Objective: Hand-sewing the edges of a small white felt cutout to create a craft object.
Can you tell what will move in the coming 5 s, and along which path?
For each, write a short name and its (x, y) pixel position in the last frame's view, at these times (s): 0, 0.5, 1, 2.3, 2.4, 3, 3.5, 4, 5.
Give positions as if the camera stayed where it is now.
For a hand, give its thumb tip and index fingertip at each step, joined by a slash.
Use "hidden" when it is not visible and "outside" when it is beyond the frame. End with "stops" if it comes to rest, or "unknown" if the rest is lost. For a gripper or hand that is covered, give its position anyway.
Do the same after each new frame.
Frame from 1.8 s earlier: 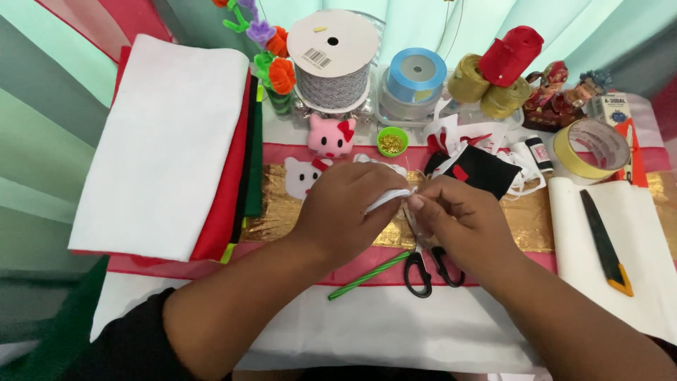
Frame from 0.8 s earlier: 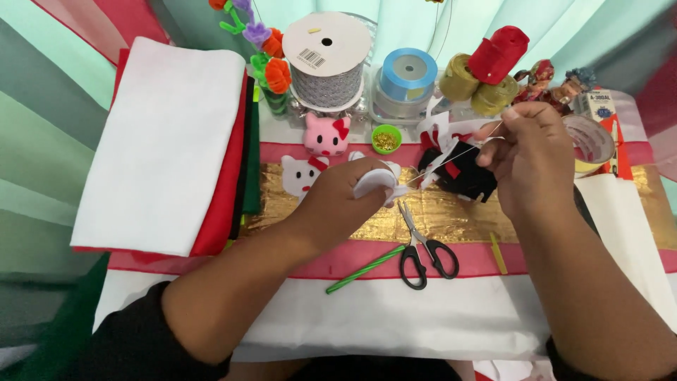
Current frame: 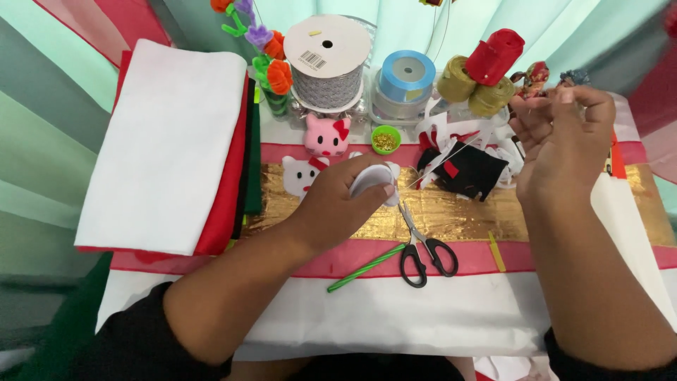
sewing needle with white thread: (552, 96) (549, 96) (464, 142) (399, 190) (400, 191) (403, 191) (400, 189) (400, 187) (407, 186)
right hand: (565, 92)/(567, 96) (562, 93)/(567, 94) (476, 133)/(475, 138) (419, 191)/(400, 189) (419, 191)/(400, 190) (418, 193)/(400, 190) (419, 191)/(399, 188) (411, 189)/(398, 179) (417, 186)/(420, 180)

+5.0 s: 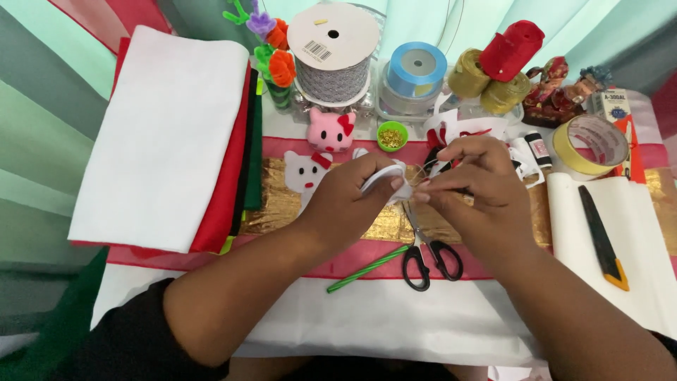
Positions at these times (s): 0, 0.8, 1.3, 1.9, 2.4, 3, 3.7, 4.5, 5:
sewing needle with white thread: (414, 187) (641, 82) (541, 118) (403, 189) (403, 188) (404, 187) (409, 186) (405, 196) (417, 174)
left hand: (397, 174)/(402, 178) (386, 173)/(390, 179) (391, 168)/(393, 175) (391, 174)/(397, 168) (395, 178)/(398, 174) (396, 179)/(400, 175) (396, 186)/(405, 180) (389, 178)/(401, 173) (402, 190)/(414, 187)
right hand: (424, 187)/(428, 182) (657, 85)/(663, 89) (554, 114)/(552, 121) (410, 200)/(404, 195) (411, 194)/(404, 192) (410, 195)/(404, 192) (413, 196)/(408, 193) (411, 202)/(405, 205) (422, 190)/(419, 181)

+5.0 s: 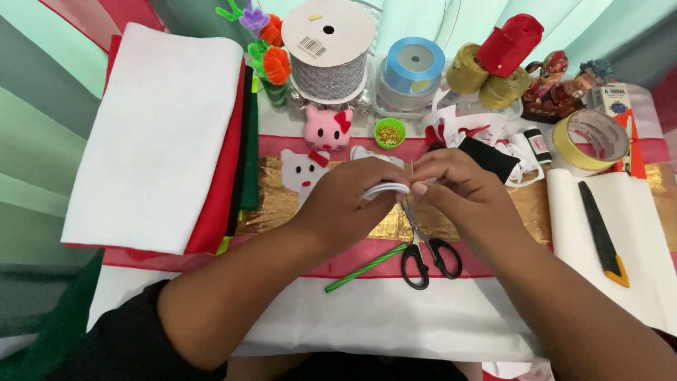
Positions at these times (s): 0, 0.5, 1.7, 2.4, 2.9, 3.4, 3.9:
sewing needle with white thread: (411, 173) (489, 137) (524, 117) (412, 191) (400, 199) stops
left hand: (396, 189)/(409, 185) (387, 197)/(402, 197) (380, 190)/(391, 205) (388, 183)/(395, 187) (390, 182)/(398, 189) (392, 182)/(401, 188) (392, 182)/(405, 185)
right hand: (417, 189)/(414, 179) (498, 135)/(501, 133) (543, 113)/(550, 114) (426, 192)/(410, 191) (423, 197)/(405, 195) (421, 200)/(403, 200) (413, 205)/(401, 209)

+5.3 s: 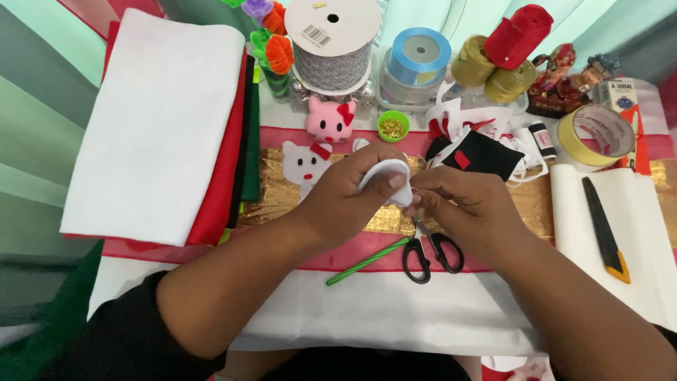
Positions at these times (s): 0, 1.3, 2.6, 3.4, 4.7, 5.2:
sewing needle with white thread: (411, 190) (485, 153) (534, 111) (406, 195) (400, 196) (405, 192)
right hand: (417, 194)/(404, 195) (483, 161)/(492, 145) (541, 113)/(549, 113) (420, 189)/(405, 195) (410, 199)/(404, 211) (412, 198)/(410, 208)

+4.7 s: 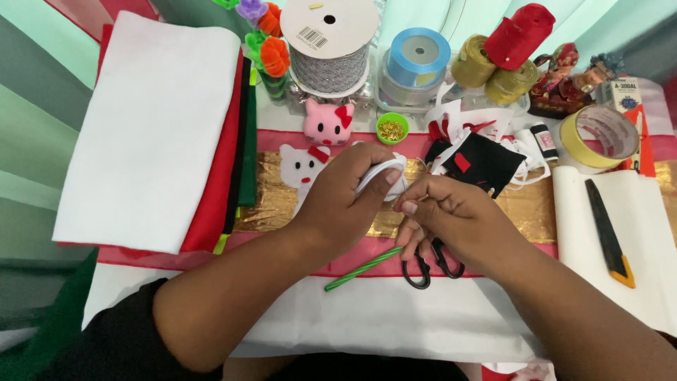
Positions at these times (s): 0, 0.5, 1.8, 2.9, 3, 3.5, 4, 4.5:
small white felt cutout: (385, 177) (387, 182) (398, 193) (389, 181) stops
sewing needle with white thread: (397, 200) (401, 196) (418, 190) (409, 206) (408, 205) (412, 199) stops
left hand: (394, 171)/(397, 169) (401, 180)/(402, 177) (408, 195)/(416, 189) (398, 181)/(403, 174) (398, 180)/(402, 175) (396, 177)/(403, 171) stops
right hand: (407, 203)/(401, 215) (409, 201)/(407, 211) (429, 192)/(423, 187) (411, 216)/(417, 227) (410, 217)/(415, 226) (416, 210)/(416, 227) stops

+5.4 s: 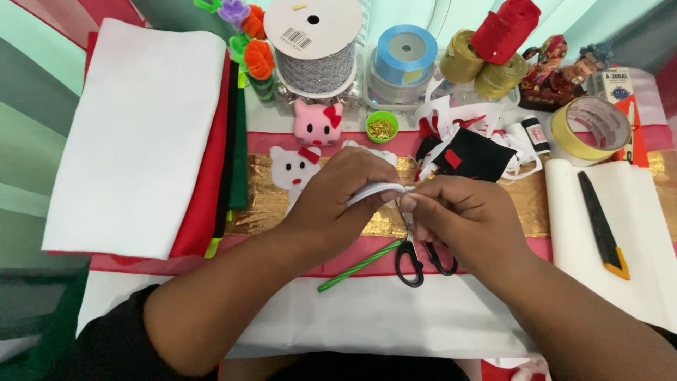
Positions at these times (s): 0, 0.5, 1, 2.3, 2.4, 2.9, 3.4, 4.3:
small white felt cutout: (378, 192) (385, 195) (386, 199) (368, 183) (367, 183) (367, 188) (368, 190) (370, 196)
sewing needle with white thread: (403, 194) (409, 201) (507, 121) (408, 184) (406, 185) (399, 191) stops
left hand: (392, 189)/(396, 186) (397, 195)/(397, 186) (396, 196)/(404, 193) (383, 177)/(389, 174) (383, 176)/(389, 177) (378, 171)/(391, 173) (382, 175)/(392, 178) (384, 172)/(393, 183)
right hand: (407, 198)/(417, 228) (418, 187)/(414, 189) (525, 111)/(528, 112) (418, 187)/(408, 179) (417, 187)/(405, 180) (419, 191)/(404, 184) (419, 188)/(400, 181) (423, 191)/(400, 188)

